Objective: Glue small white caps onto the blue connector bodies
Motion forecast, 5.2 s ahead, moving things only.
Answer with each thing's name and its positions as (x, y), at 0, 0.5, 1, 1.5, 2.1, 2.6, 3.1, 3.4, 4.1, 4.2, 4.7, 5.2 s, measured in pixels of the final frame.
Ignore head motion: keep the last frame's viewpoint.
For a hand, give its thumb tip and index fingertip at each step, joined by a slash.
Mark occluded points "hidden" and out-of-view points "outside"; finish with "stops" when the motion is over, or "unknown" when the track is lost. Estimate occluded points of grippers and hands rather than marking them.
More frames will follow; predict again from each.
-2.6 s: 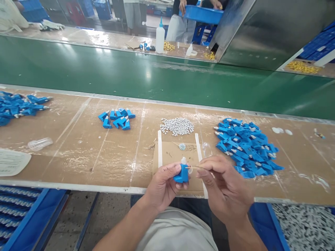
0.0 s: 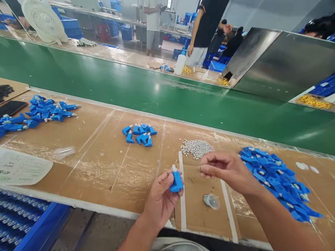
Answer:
blue connector body with white tip: (176, 181) (209, 192) hidden hidden (228, 195) (232, 202) (225, 198) (229, 202) (230, 204) (227, 202) (222, 203) (229, 210)
small white cap: hidden hidden hidden hidden (252, 191) (238, 195) hidden hidden hidden (231, 196) (221, 194) hidden
left hand: (175, 176)/(178, 173) (210, 185)/(212, 185) unknown
right hand: (201, 167)/(201, 169) (249, 187)/(240, 181) unknown

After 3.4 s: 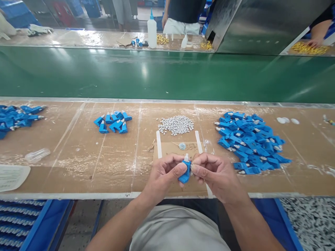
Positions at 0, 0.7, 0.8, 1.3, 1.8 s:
blue connector body with white tip: (185, 172) (185, 173) (183, 171) (172, 174) (183, 178)
small white cap: hidden hidden (188, 165) (172, 166) hidden
left hand: (185, 165)/(191, 164) (187, 167)/(192, 165) (183, 165)/(190, 166) (173, 175)/(183, 169) (180, 167)/(184, 176)
right hand: (191, 168)/(193, 170) (191, 168)/(196, 170) (193, 165)/(196, 167) (196, 167)/(192, 166) (188, 174)/(177, 162)

